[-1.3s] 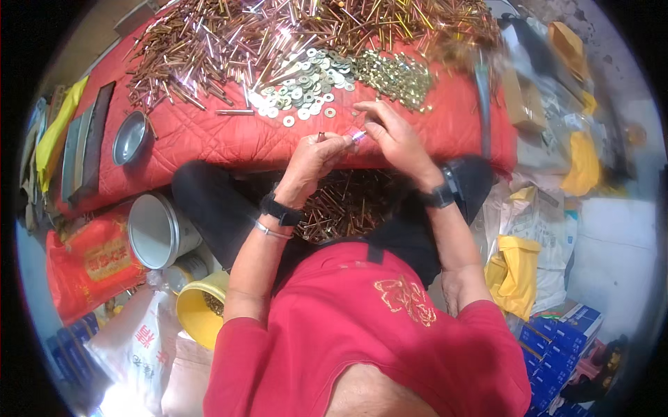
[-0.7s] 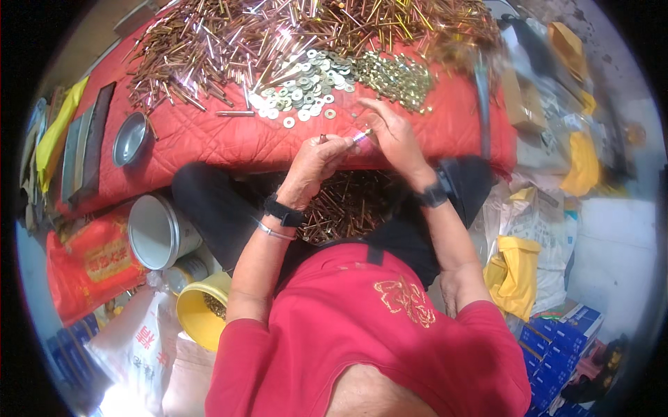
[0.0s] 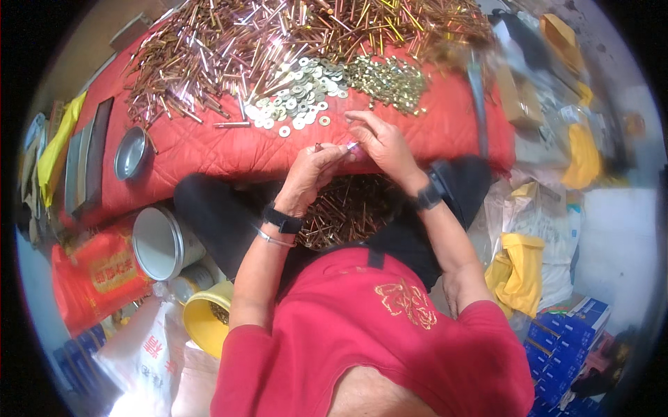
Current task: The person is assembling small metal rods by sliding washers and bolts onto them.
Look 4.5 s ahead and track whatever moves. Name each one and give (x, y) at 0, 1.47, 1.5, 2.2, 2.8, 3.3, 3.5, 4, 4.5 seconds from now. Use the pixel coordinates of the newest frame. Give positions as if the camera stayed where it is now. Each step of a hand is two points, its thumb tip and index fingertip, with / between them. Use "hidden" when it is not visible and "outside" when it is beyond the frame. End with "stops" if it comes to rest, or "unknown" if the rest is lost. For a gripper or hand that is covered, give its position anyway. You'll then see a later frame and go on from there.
copper-colored metal sleeve: hidden hidden hidden (301, 158) (307, 130) (327, 134) (330, 135) (309, 147) (341, 143)
threaded metal rod: hidden hidden hidden hidden hidden hidden (351, 143) (311, 121) (350, 134)
left hand: (341, 148)/(349, 160) (333, 114)/(342, 101) (335, 118)/(345, 105) (290, 132)/(299, 132) (294, 131)/(295, 123) (311, 130)/(310, 127) (334, 137)/(335, 136) (305, 125)/(318, 124) (341, 142)/(346, 148)
right hand: (355, 134)/(350, 114) (430, 69)/(427, 64) (427, 69)/(423, 62) (353, 103)/(352, 102) (356, 113)/(353, 110) (352, 141)/(348, 136) (357, 118)/(353, 115) (367, 107)/(372, 105) (359, 130)/(353, 122)

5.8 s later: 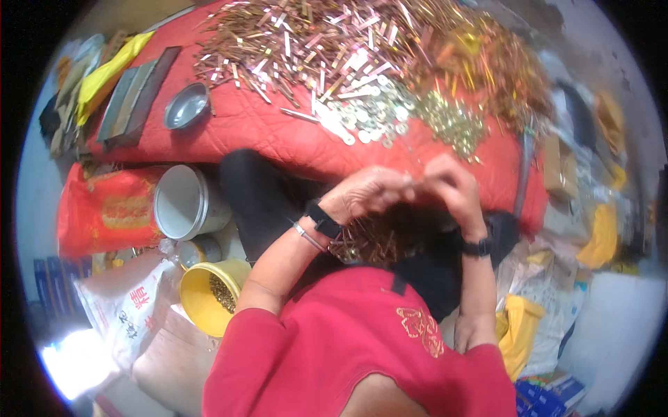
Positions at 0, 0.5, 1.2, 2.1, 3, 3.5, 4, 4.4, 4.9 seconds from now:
copper-colored metal sleeve: (407, 186) (410, 194) (403, 209) (398, 202) (405, 203) (400, 203) (403, 194) (400, 192) (395, 183)
threaded metal rod: (417, 182) (419, 191) (412, 206) (406, 202) (412, 203) (407, 202) (412, 192) (406, 190) (403, 180)
left hand: (407, 179)/(407, 195) (410, 187)/(410, 203) (401, 201)/(403, 209) (394, 201)/(395, 204) (401, 203)/(397, 206) (400, 207)/(400, 203) (398, 195)/(395, 195) (398, 190)/(396, 192) (392, 183)/(389, 187)
right hand: (429, 181)/(430, 176) (429, 189)/(430, 185) (420, 208)/(420, 203) (414, 200)/(416, 196) (417, 205)/(422, 200) (413, 203)/(410, 216) (418, 182)/(422, 160) (414, 178)/(417, 158) (408, 175)/(413, 155)

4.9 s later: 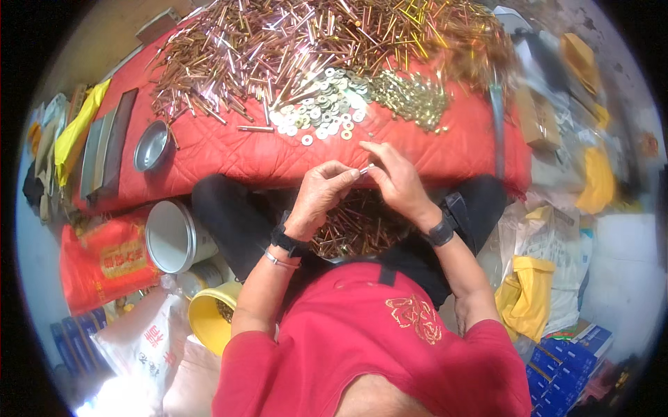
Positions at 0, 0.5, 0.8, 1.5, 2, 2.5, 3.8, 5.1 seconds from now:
threaded metal rod: (366, 169) (356, 166) (353, 165) hidden hidden hidden hidden hidden
bunch of copper-colored sleeves: hidden hidden hidden hidden hidden (302, 96) (345, 144) (322, 136)
copper-colored sleeved bolt: hidden hidden hidden (367, 38) (370, 77) (372, 126) (363, 165) (341, 153)
left hand: (357, 174)/(355, 178) (347, 168)/(345, 175) (344, 165)/(344, 171) (293, 71)/(284, 67) (293, 69)/(281, 67) (294, 92)/(298, 94) (349, 154)/(353, 156) (340, 141)/(351, 148)
right hand: (369, 162)/(370, 141) (360, 156)/(354, 137) (355, 153)/(350, 136) (380, 53)/(374, 49) (388, 83)/(382, 72) (372, 126)/(370, 121) (378, 164)/(369, 163) (376, 125)/(371, 120)

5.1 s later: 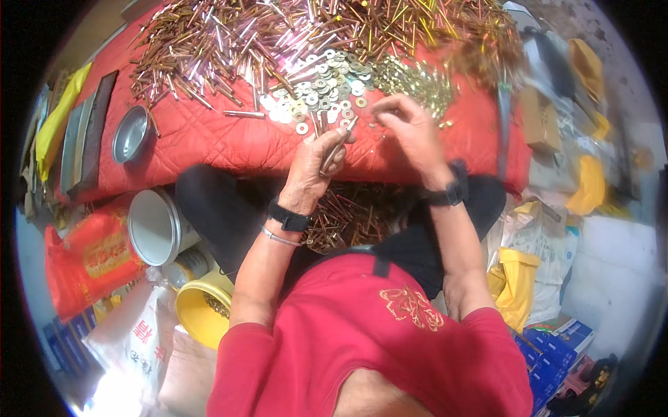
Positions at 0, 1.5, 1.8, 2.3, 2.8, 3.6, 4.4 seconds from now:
bunch of copper-colored sleeves: (319, 124) (336, 133) (335, 134) (334, 138) (333, 136) (304, 63) (284, 101)
copper-colored sleeved bolt: (339, 144) (357, 152) (354, 154) (354, 157) (354, 156) hidden hidden
left hand: (339, 131)/(350, 139) (356, 147)/(358, 158) (356, 148)/(359, 158) (354, 151)/(357, 162) (351, 148)/(356, 161) (308, 70)/(303, 65) (280, 97)/(292, 97)
right hand: (380, 116)/(375, 110) (377, 130)/(373, 103) (373, 131)/(368, 106) (368, 136)/(364, 111) (364, 135)/(358, 117) (373, 59)/(362, 51) (369, 95)/(368, 88)

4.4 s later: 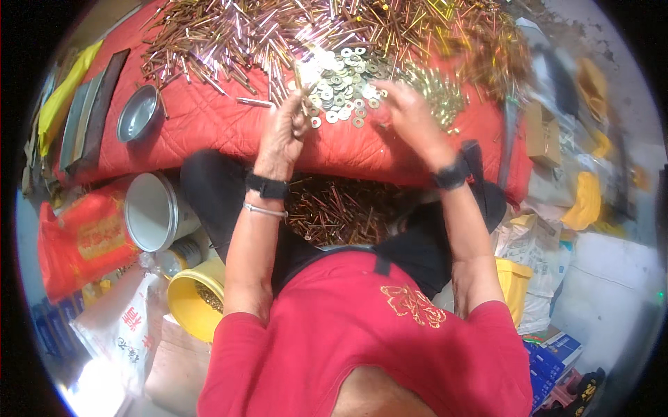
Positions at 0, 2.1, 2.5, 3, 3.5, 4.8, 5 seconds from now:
bunch of copper-colored sleeves: (300, 94) (309, 117) (328, 106) (326, 116) (334, 129) (345, 134) (347, 136)
copper-colored sleeved bolt: hidden (359, 149) (342, 105) (343, 129) (355, 141) (370, 151) (371, 152)
left hand: (296, 90)/(307, 91) (317, 110)/(321, 116) (342, 104)/(346, 108) (339, 120)/(350, 124) (353, 138)/(358, 145) (362, 149)/(366, 157) (365, 151)/(367, 156)
right hand: (384, 96)/(383, 89) (360, 138)/(353, 132) (351, 92)/(359, 80) (410, 103)/(414, 100) (395, 119)/(394, 111) (389, 131)/(388, 107) (388, 130)/(387, 108)

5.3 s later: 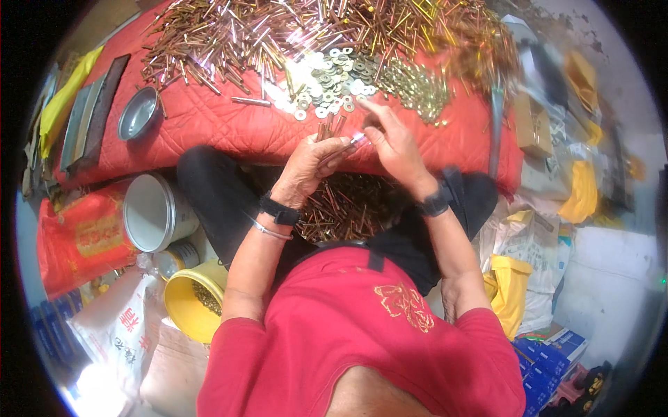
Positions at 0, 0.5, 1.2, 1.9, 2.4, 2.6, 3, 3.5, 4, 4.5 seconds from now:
bunch of copper-colored sleeves: (330, 128) (329, 128) (336, 144) (320, 115) (309, 98) (327, 96) (306, 102) (300, 108) (324, 116) (312, 129)
copper-colored sleeved bolt: (351, 143) (351, 144) (360, 153) hidden hidden hidden hidden hidden hidden hidden
threaded metal rod: hidden hidden hidden hidden (383, 116) (375, 118) (372, 120) (367, 124) (362, 128) (330, 114)
copper-colored metal sleeve: hidden hidden hidden hidden hidden hidden hidden (325, 114) (348, 132) (309, 104)
left hand: (346, 141)/(351, 150) (345, 141)/(351, 151) (348, 153)/(349, 159) (307, 85)/(299, 84) (325, 99)/(324, 96) (335, 101)/(330, 100) (320, 104)/(318, 105) (315, 107)/(318, 107) (340, 129)/(341, 131) (301, 101)/(318, 101)
right hand: (367, 129)/(364, 105) (365, 126)/(363, 103) (371, 130)/(359, 124) (377, 74)/(374, 72) (392, 113)/(392, 107) (380, 120)/(379, 114) (363, 110)/(359, 109) (368, 111)/(358, 105) (378, 133)/(366, 125) (356, 124)/(351, 122)

